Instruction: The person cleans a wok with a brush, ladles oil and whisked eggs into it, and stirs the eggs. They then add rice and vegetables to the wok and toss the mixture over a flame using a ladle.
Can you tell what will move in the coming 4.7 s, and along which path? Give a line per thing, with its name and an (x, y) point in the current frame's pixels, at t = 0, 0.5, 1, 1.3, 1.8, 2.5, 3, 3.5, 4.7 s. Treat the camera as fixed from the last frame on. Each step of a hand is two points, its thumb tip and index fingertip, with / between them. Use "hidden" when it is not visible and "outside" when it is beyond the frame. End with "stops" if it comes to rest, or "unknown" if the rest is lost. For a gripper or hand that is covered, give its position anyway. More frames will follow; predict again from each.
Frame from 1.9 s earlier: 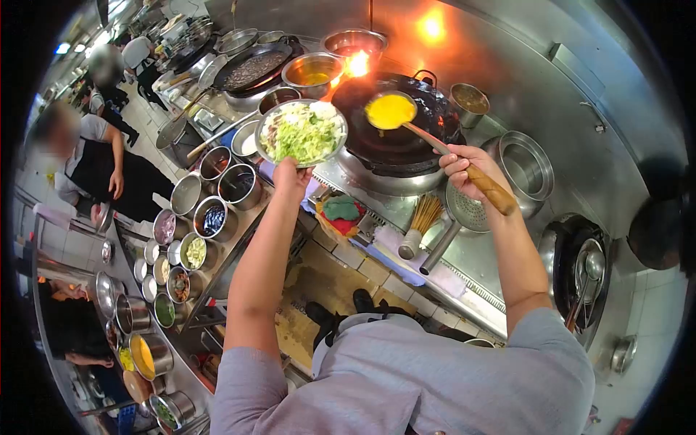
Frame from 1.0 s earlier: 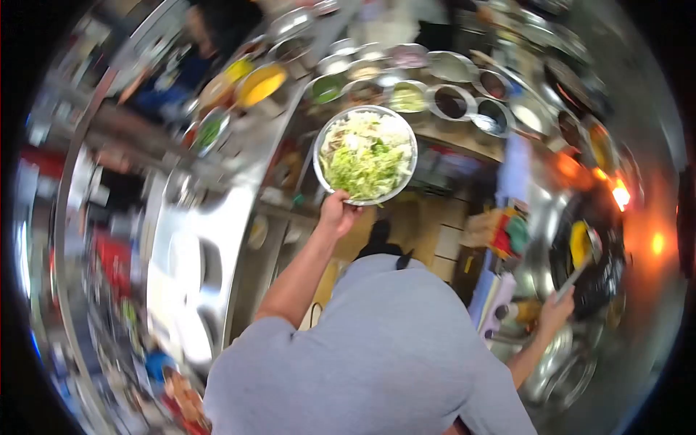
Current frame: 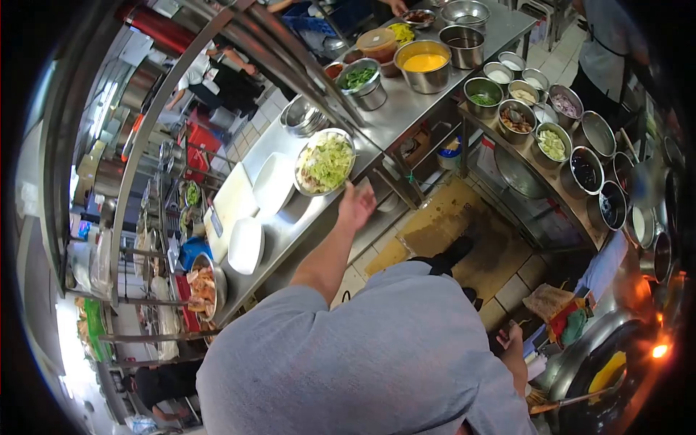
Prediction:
steel ladle with wooden handle: (576, 399) (576, 399) (576, 399) (576, 399) (583, 396) (594, 389) (581, 391) (590, 383) (590, 383)
left hand: (348, 187)/(360, 188) (404, 231)/(398, 230) (454, 233)/(450, 235) (538, 289)/(533, 292) (502, 249)/(495, 239) (527, 242)/(524, 240) (503, 225)/(503, 222) (516, 255)/(514, 253) (507, 240)/(508, 235)
right hand: (510, 321)/(509, 321) (514, 310)/(506, 314) (542, 300)/(540, 300) (523, 298)/(517, 302) (549, 399)/(556, 409) (582, 372)/(582, 383) (564, 370)/(571, 387) (528, 357)/(538, 363) (466, 335)/(467, 333)

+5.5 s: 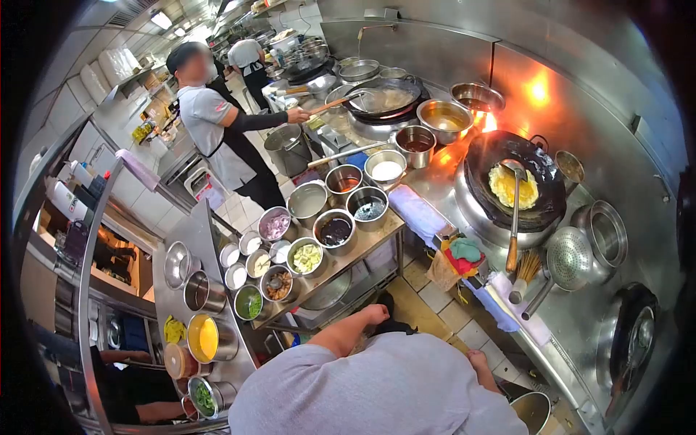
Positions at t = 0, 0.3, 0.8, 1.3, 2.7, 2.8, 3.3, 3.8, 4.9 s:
steel ladle with wooden handle: (515, 212) (515, 212) (515, 212) (515, 212) (517, 213) (511, 214) (522, 212) (535, 216) (531, 207)
left hand: (389, 318)/(386, 316) (388, 325)/(380, 327) (389, 322)/(385, 322) (389, 323)/(388, 321) (391, 319)/(388, 318) (392, 313)/(389, 314) (363, 298)/(361, 297) (368, 292)/(366, 292) (386, 287)/(385, 287)
right hand: (468, 352)/(466, 353) (467, 364)/(465, 368) (468, 361)/(465, 363) (468, 362)/(466, 363) (515, 237)/(519, 235) (516, 225)/(519, 224) (520, 247)/(531, 229) (530, 243)/(536, 237) (521, 241)/(530, 230)

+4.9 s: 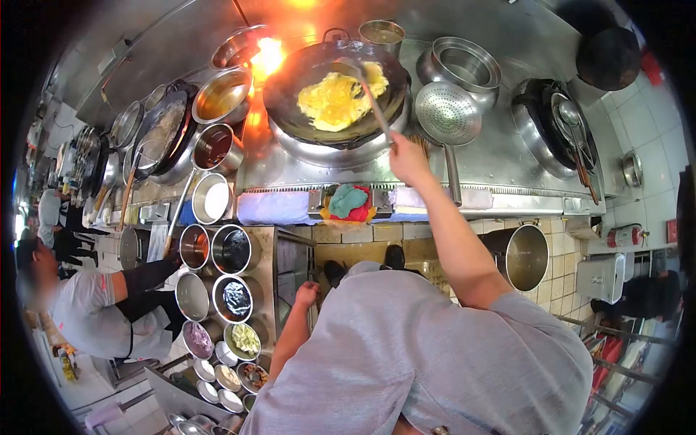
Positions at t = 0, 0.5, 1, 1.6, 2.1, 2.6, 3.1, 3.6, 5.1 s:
steel ladle with wooden handle: (376, 109) (366, 108) (362, 110) (360, 131) (363, 128) (366, 131) (363, 132) (353, 127) (386, 147)
left hand: (318, 285)/(317, 285) (312, 296)/(310, 296) (315, 288)/(315, 289) (314, 292)/(314, 292) (313, 287)/(312, 287) (313, 281)/(313, 280) (309, 285)/(308, 285) (335, 151)/(331, 142) (353, 155)/(343, 157)
right hand: (393, 150)/(393, 131) (388, 148)/(388, 133) (390, 150)/(388, 131) (394, 167)/(389, 150) (397, 167)/(392, 149) (400, 168)/(396, 151) (396, 168)/(394, 154) (385, 167)/(384, 153) (467, 194)/(446, 161)

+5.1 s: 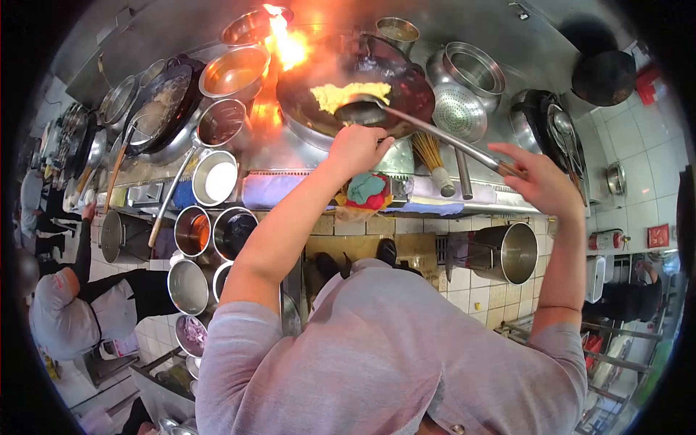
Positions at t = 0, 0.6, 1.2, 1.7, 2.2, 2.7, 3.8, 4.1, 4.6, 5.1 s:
steel mesh bowl: hidden hidden hidden hidden outside outside (297, 113) (351, 43) (378, 51) (279, 124)
steel ladle with wooden handle: (440, 134) (422, 103) (416, 98) (411, 106) (421, 150) hidden (424, 109) (449, 120) (444, 121) (406, 98)
black wok: (356, 90) (355, 106) (366, 83) stops
left hand: (393, 140)/(381, 141) (388, 175)/(380, 178) (381, 239)/(378, 237) (344, 333)/(348, 332) (375, 363)/(374, 358) (430, 432)/(423, 430) (262, 161)/(251, 148) (323, 62)/(328, 34) (334, 57)/(354, 32) (263, 172)/(244, 160)
right hand: (510, 181)/(494, 152) (466, 154)/(459, 133) (427, 140)/(431, 131) (442, 133)/(434, 126) (424, 139)/(408, 123) (371, 224)/(344, 220) (449, 153)/(441, 142) (471, 182)/(468, 160) (471, 177)/(471, 156) (449, 124)/(441, 110)

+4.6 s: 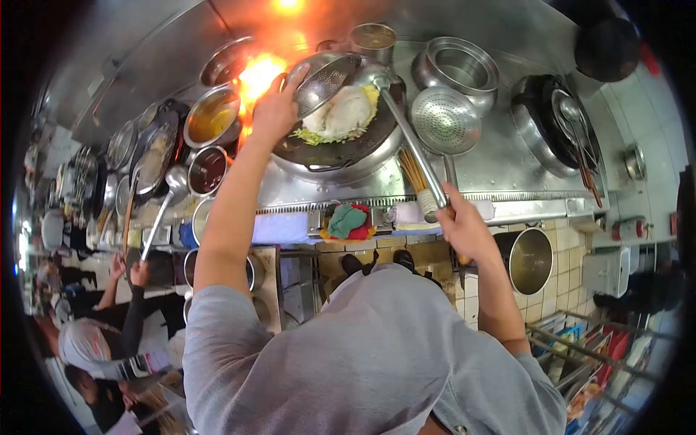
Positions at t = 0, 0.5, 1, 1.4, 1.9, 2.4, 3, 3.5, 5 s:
steel mesh bowl: (323, 85) (233, 192) (317, 414) outside outside outside hidden hidden hidden
steel ladle with wooden handle: (414, 145) (378, 120) (377, 120) (393, 127) (393, 127) (393, 127) (393, 127) (393, 127) (392, 105)
left hand: (285, 99)/(298, 67) (230, 235)/(215, 224) (349, 421)/(338, 416) outside outside/(441, 434) (406, 387)/(404, 386) (382, 388)/(380, 383) (381, 374)/(379, 371) (347, 165)/(339, 167)
right hand: (440, 214)/(443, 186) (422, 146)/(413, 131) (416, 161)/(398, 143) (393, 257)/(389, 246) (390, 257)/(387, 246) (428, 284)/(427, 282) (429, 285)/(429, 284) (426, 279)/(425, 278) (406, 142)/(404, 138)

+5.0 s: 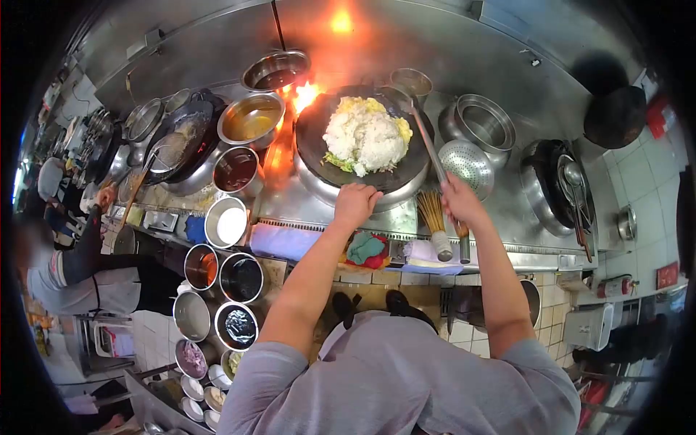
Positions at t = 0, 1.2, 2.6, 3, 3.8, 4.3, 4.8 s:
steel ladle with wooden handle: (431, 150) (432, 179) (400, 169) (444, 183) (402, 156) (425, 170) (468, 166)
left hand: (381, 195)/(373, 196) (368, 195)/(368, 192) (360, 223)/(360, 214) (318, 362)/(320, 365) unknown
right hand: (440, 184)/(437, 181) (463, 223)/(460, 204) (423, 204)/(419, 183) (492, 220)/(479, 202) (429, 183)/(421, 168) (451, 209)/(446, 191) (494, 216)/(494, 190)

